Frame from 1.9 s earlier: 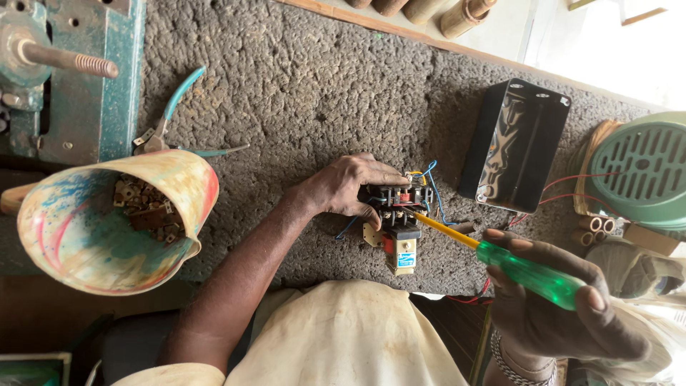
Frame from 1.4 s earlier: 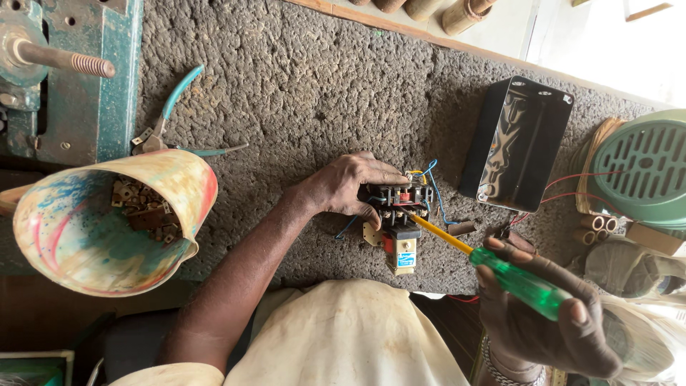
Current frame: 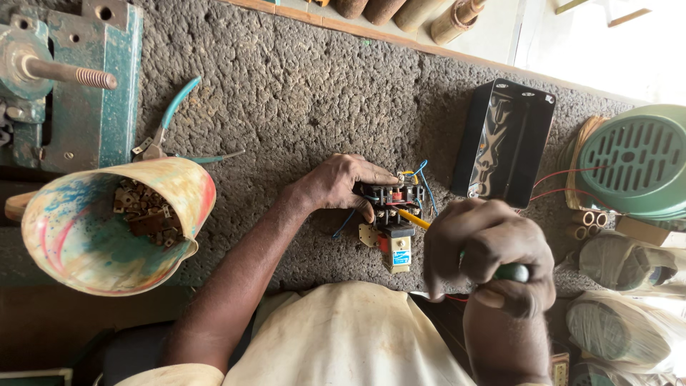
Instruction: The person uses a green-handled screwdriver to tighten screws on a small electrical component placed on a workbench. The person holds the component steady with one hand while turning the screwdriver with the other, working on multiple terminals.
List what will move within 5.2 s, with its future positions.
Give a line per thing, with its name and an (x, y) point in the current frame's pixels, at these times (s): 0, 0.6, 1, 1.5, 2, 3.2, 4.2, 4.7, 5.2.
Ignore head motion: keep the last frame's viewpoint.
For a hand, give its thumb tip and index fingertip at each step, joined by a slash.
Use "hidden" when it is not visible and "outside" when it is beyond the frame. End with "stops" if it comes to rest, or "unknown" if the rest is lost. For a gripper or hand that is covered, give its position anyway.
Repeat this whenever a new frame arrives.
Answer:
green-handled screwdriver: (450, 240) (431, 231) (424, 226) (467, 233) (539, 297) (479, 286) (570, 352) (541, 350) (502, 339)
left hand: (370, 225)/(396, 180) (370, 224)/(395, 180) (371, 220)/(396, 178) (376, 217)/(396, 176) (363, 262)/(363, 251) (371, 243)/(368, 242) stops
right hand: (492, 309)/(483, 301) (508, 270)/(480, 272) (524, 263)/(481, 268) (533, 262)/(466, 235) (598, 256)/(559, 257) (460, 286)/(477, 271) outside/(607, 351) (573, 365)/(643, 346) (513, 353)/(605, 345)

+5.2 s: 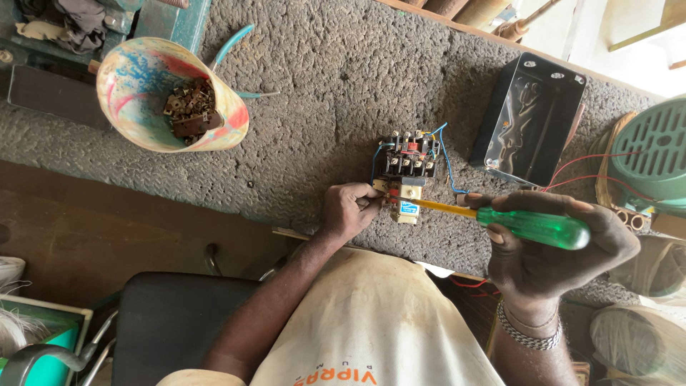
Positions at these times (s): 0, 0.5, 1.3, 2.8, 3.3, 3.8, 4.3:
green-handled screwdriver: (486, 217) (475, 210) (461, 199) (464, 198) (458, 207) (456, 193) (455, 196)
right hand: (495, 228)/(583, 209) (478, 220)/(559, 197) (475, 209)/(519, 184) (479, 205)/(546, 190) (464, 221)/(545, 202) (456, 204)/(528, 170) (461, 199)/(532, 195)

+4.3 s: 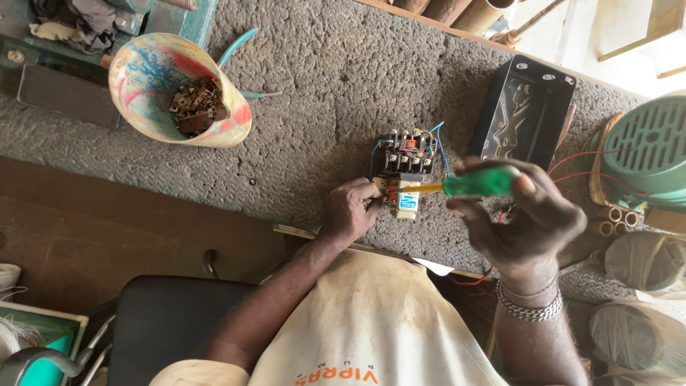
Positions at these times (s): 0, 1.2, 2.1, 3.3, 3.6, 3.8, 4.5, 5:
green-handled screwdriver: (452, 187) (453, 182) (474, 205) (553, 227) (537, 210) (607, 215) (516, 184) (510, 174)
black electrical contactor: (406, 174) (409, 172) (480, 168) (432, 160) (431, 142) (427, 135) (419, 134) (419, 137)
left hand: (380, 199)/(374, 199) (379, 198)/(374, 199) (400, 204)/(383, 166) (429, 159)/(425, 152) (428, 156)/(425, 153) (429, 154)/(424, 152) (435, 156)/(427, 152) (436, 157)/(429, 153)
right hand: (458, 191)/(524, 181) (461, 173)/(492, 150) (465, 202)/(473, 197) (544, 225)/(596, 210) (538, 221)/(597, 203) (587, 214)/(647, 188) (524, 201)/(603, 194) (508, 190)/(589, 174)

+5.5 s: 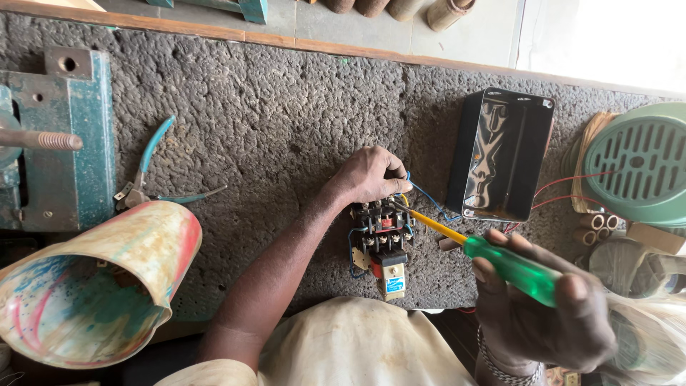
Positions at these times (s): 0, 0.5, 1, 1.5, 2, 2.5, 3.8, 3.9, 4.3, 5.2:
green-handled screwdriver: (474, 247) (480, 249) (494, 253) (494, 255) (496, 256) (495, 255) (464, 256) (456, 260) (425, 249) (472, 276)
long blue wire: (427, 195) (410, 176) (408, 181) stops
left hand: (408, 190)/(400, 182) (394, 163)/(387, 147) (382, 202)/(395, 196) (387, 198)/(393, 192) (386, 197)/(394, 192) (388, 198)/(393, 194) (377, 199)/(390, 194) (377, 200)/(390, 194) (372, 196)/(390, 192) (374, 188)/(383, 186)
right hand: (488, 268)/(567, 287) (476, 270)/(553, 273) (582, 276)/(532, 242) (495, 273)/(590, 291) (497, 270)/(589, 287) (497, 266)/(596, 285) (532, 282)/(500, 233) (520, 300)/(529, 270) (541, 325)/(497, 307) (594, 336)/(542, 298)

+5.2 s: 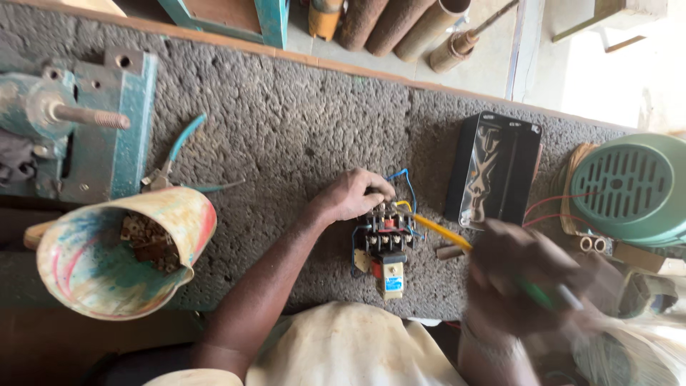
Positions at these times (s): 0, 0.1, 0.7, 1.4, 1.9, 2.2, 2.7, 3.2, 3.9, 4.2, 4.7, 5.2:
green-handled screwdriver: (472, 249) (531, 289) (477, 224) (528, 301) (471, 267) (496, 274) (491, 246) (499, 246) (518, 238) (608, 278) (484, 252) (482, 260)
black electrical contactor: (387, 248) (385, 252) (385, 252) (385, 252) (385, 252) (387, 246) (392, 257) (395, 258) (393, 255) (396, 256) stops
long blue wire: (411, 187) (411, 186) (444, 195) (450, 265) (445, 251) (428, 215) (417, 200) (424, 206) (427, 220) (429, 222) stops
left hand: (380, 196)/(390, 194) (377, 166)/(379, 166) (422, 215)/(425, 210) (430, 245)/(416, 245) (406, 219)/(397, 226) (390, 197)/(386, 200) (381, 202)/(376, 199) (380, 206)/(374, 204) (376, 202)/(369, 205) (376, 202)/(368, 207) (380, 206)/(373, 207) (380, 207)/(376, 207)
right hand: (575, 291)/(532, 268) (640, 332)/(590, 296) (446, 215)/(452, 184) (446, 256)/(456, 259) (447, 254)/(452, 253) (433, 216)/(434, 214) (420, 203)/(425, 203) (424, 200)/(427, 199) (512, 239)/(529, 212) (561, 235)/(606, 215) (495, 253)/(587, 277) (490, 258)/(584, 293)

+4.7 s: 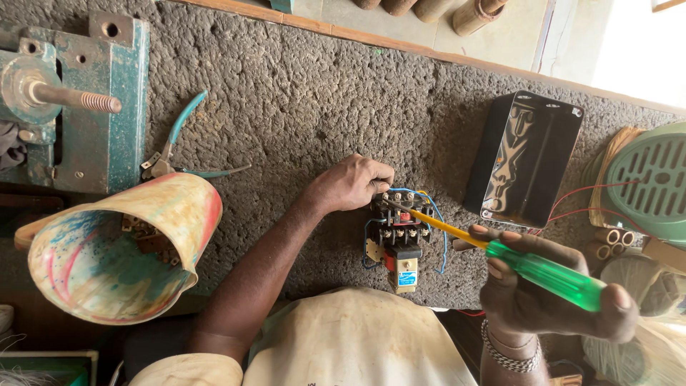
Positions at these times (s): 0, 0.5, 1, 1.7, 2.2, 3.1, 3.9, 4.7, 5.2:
green-handled screwdriver: (495, 250) (492, 257) (491, 257) (489, 256) (448, 267) (469, 271) (470, 268) (416, 255) (468, 261)
right hand: (506, 250)/(607, 287) (500, 254)/(601, 302) (498, 254)/(600, 303) (495, 240)/(600, 281) (483, 325)/(499, 330) (475, 277)/(543, 319) (482, 269)/(547, 302) (505, 349)/(472, 314) (506, 309)/(550, 303)

